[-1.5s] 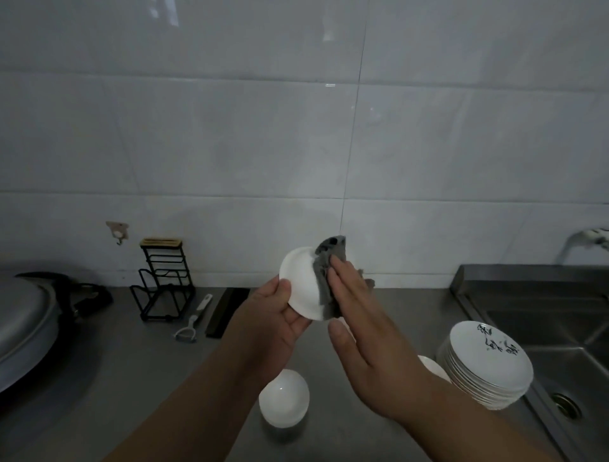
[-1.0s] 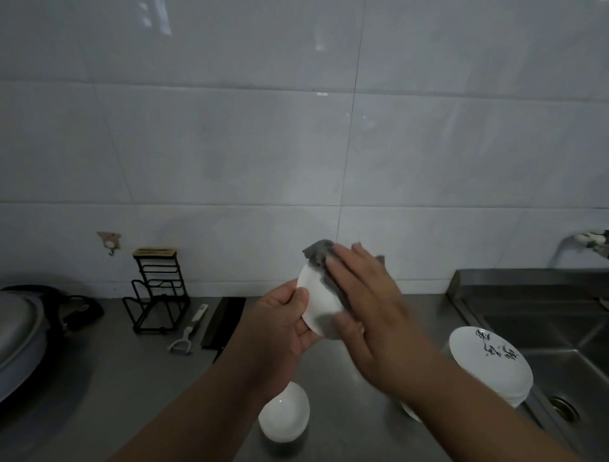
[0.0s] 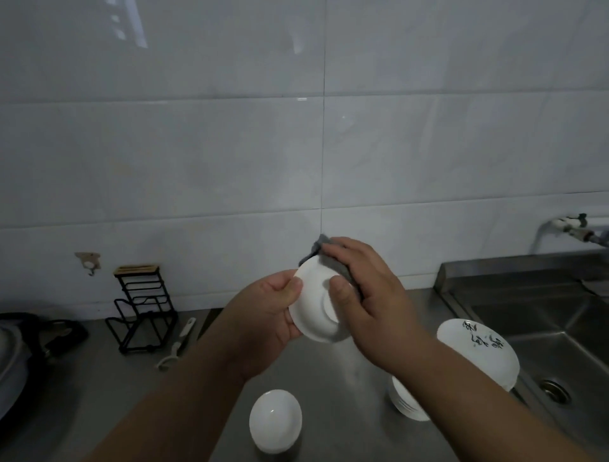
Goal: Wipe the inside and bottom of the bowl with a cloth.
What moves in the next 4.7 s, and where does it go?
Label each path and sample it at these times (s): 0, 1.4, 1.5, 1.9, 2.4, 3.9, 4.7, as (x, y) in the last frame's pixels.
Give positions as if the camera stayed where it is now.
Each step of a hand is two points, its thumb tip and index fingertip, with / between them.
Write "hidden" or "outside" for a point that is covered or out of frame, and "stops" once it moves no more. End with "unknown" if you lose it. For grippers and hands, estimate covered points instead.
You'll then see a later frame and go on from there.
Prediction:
gray cloth: (324, 249) (384, 246) (403, 270) (363, 255) (393, 283) (454, 370) (417, 361)
small white bowl: (323, 298) (354, 275) (362, 282) (358, 297) (357, 301) (429, 381) (417, 381)
left hand: (304, 276)/(321, 272) (330, 288)/(346, 272) (339, 295)/(351, 282) (323, 284)/(339, 280) (332, 310)/(347, 298) (406, 374)/(400, 367) (374, 388)/(355, 368)
right hand: (336, 276)/(328, 245) (377, 276)/(390, 236) (373, 303)/(398, 260) (376, 283)/(371, 247) (374, 313)/(401, 278) (449, 375)/(445, 374) (410, 365)/(406, 361)

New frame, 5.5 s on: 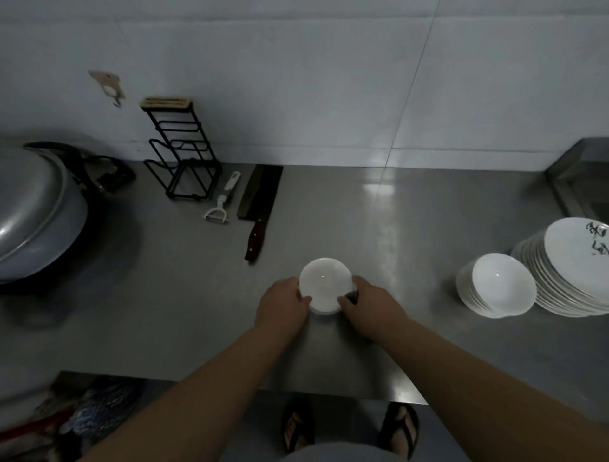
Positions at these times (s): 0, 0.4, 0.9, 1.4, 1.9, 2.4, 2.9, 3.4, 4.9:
gray cloth: (353, 297) (381, 313) (442, 343) (412, 312) (403, 339) (409, 316) (419, 320) (420, 328) (420, 328)
small white bowl: (325, 283) (349, 290) (399, 335) (395, 335) (395, 338) (398, 342) (404, 343) (401, 343) (407, 346)
left hand: (310, 297)/(302, 296) (336, 302)/(324, 274) (378, 342)/(373, 320) (377, 337)/(376, 325) (371, 331)/(372, 323) (374, 328)/(372, 313) (387, 355)/(384, 346) (385, 329)/(373, 312) (387, 333)/(380, 326)
right hand: (341, 296)/(351, 278) (366, 304)/(377, 290) (430, 337)/(436, 346) (411, 368)/(406, 328) (404, 379)/(395, 353) (420, 381)/(404, 332) (415, 371)/(412, 330) (422, 374)/(409, 339) (424, 376)/(416, 333)

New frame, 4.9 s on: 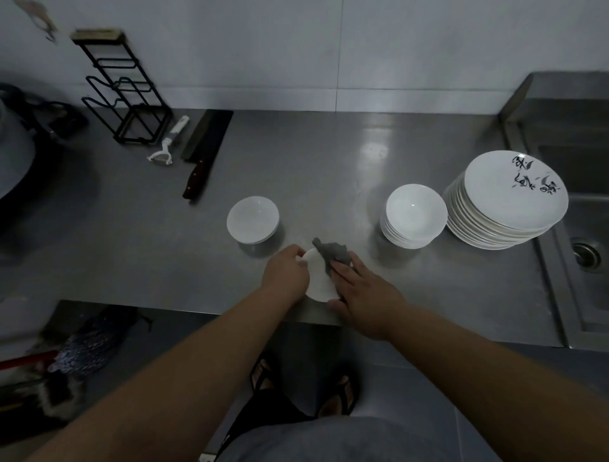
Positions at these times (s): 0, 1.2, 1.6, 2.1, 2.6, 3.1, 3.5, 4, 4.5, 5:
gray cloth: (332, 254) (327, 234) (310, 162) (303, 79) (269, 74) (274, 8) (330, 28) (418, 6) outside outside
small white bowl: (324, 274) (286, 172) (259, 127) (246, 92) (225, 66) (269, 55) (307, 44) (362, 10) outside outside
left hand: (305, 262)/(302, 258) (261, 176)/(262, 180) (233, 106)/(251, 116) (228, 93)/(248, 84) (215, 64)/(245, 56) (241, 48)/(268, 40) (268, 40)/(297, 26) (313, 25)/(344, 17) outside/(377, 15) (341, 1)/outside
right hand: (327, 295)/(331, 261) (330, 174)/(327, 208) (331, 90)/(315, 123) (316, 37)/(326, 12) (285, 42)/(296, 4) (290, 19)/outside (350, 39)/outside (416, 2)/outside outside outside

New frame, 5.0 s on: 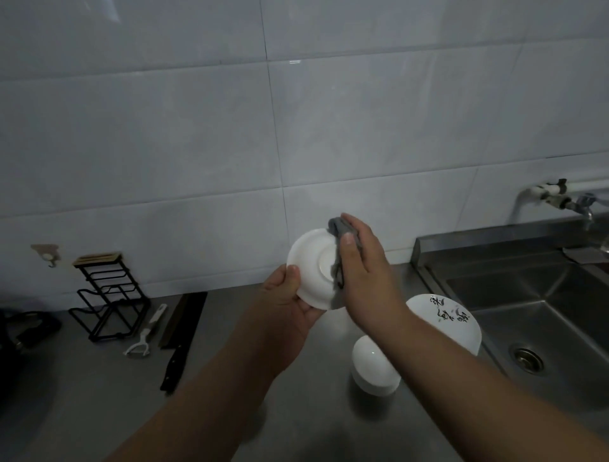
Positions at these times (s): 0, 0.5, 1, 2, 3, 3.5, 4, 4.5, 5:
gray cloth: (340, 243) (344, 249) (345, 237) (406, 444) (403, 346) (378, 341) (268, 393) (261, 399) (263, 402)
small white bowl: (319, 269) (326, 273) (321, 255) (356, 389) (380, 353) (374, 357) stops
small white bowl: (242, 403) (242, 403) (242, 403) (242, 403) (242, 403) (242, 403) (235, 398) stops
left hand: (294, 266)/(309, 257) (297, 253)/(313, 254) (305, 268)/(316, 255) (333, 371)/(341, 375) (367, 352)/(369, 344) (317, 366)/(306, 354) (217, 411)/(206, 404) (213, 408)/(211, 397) (217, 410)/(211, 399)
right hand: (345, 234)/(345, 212) (339, 254)/(325, 234) (352, 233)/(359, 214) (387, 385)/(381, 421) (397, 348)/(394, 343) (367, 341)/(369, 339) (256, 401)/(266, 389) (252, 401)/(254, 394) (256, 398)/(259, 394)

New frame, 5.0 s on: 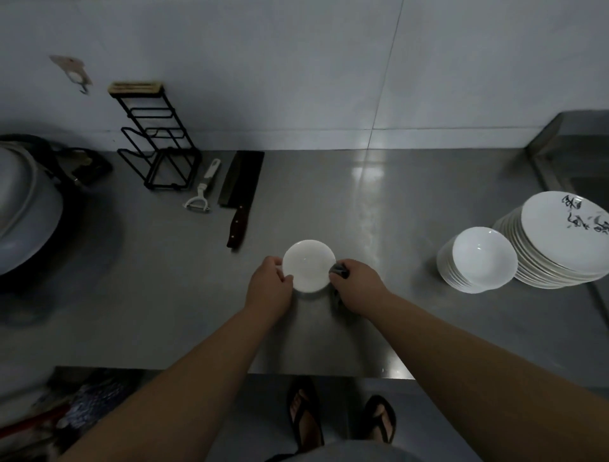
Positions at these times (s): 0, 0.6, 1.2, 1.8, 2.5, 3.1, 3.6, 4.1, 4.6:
gray cloth: (338, 277) (344, 278) (391, 292) (392, 305) (388, 296) (403, 311) (407, 319) (409, 318) (412, 313)
small white bowl: (309, 266) (313, 265) (381, 308) (378, 308) (380, 313) (384, 314) (390, 311) stops
left hand: (289, 276)/(283, 265) (292, 276)/(286, 265) (362, 314)/(358, 302) (360, 312)/(362, 306) (359, 312)/(363, 306) (367, 325)/(364, 317) (370, 313)/(367, 310) (370, 321)/(366, 315) (380, 327)/(367, 326)
right hand: (332, 273)/(333, 269) (338, 274)/(339, 271) (394, 306)/(397, 276) (383, 349)/(371, 322) (392, 338)/(379, 295) (400, 356)/(394, 308) (401, 363)/(398, 320) (401, 367)/(393, 323) (399, 360)/(396, 315)

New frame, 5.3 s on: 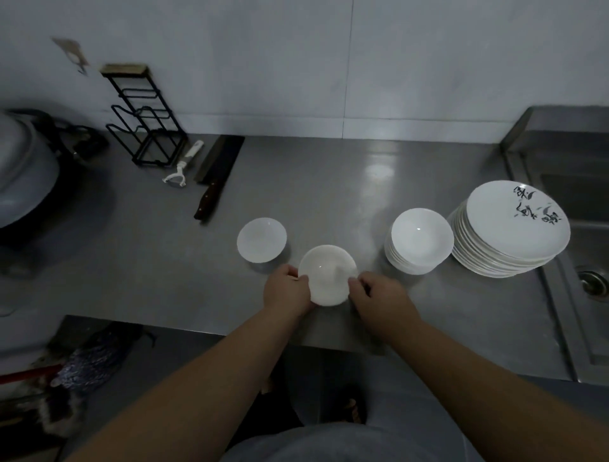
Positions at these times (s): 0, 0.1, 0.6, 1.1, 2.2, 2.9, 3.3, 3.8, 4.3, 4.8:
gray cloth: (364, 291) (368, 297) (328, 214) (313, 96) outside (244, 67) (263, 40) outside (365, 115) (406, 277)
small white bowl: (327, 275) (325, 260) (300, 165) (223, 49) (234, 64) (248, 35) (276, 7) (306, 58) (328, 121) (368, 206)
left hand: (304, 277)/(303, 279) (300, 261)/(297, 263) (251, 154)/(262, 160) (168, 45)/(194, 27) (174, 31)/(222, 20) (202, 22)/(274, 33) (214, 4)/(282, 3) (250, 43)/(300, 28) (284, 106)/(312, 101) (341, 184)/(360, 187)
right hand: (351, 279)/(359, 299) (354, 265)/(359, 276) (353, 147)/(323, 203) (325, 10)/(319, 0) outside (231, 133)/(241, 120) (238, 144)/(252, 59) (272, 75)/outside (427, 72)/(366, 106) (437, 213)/(416, 237)

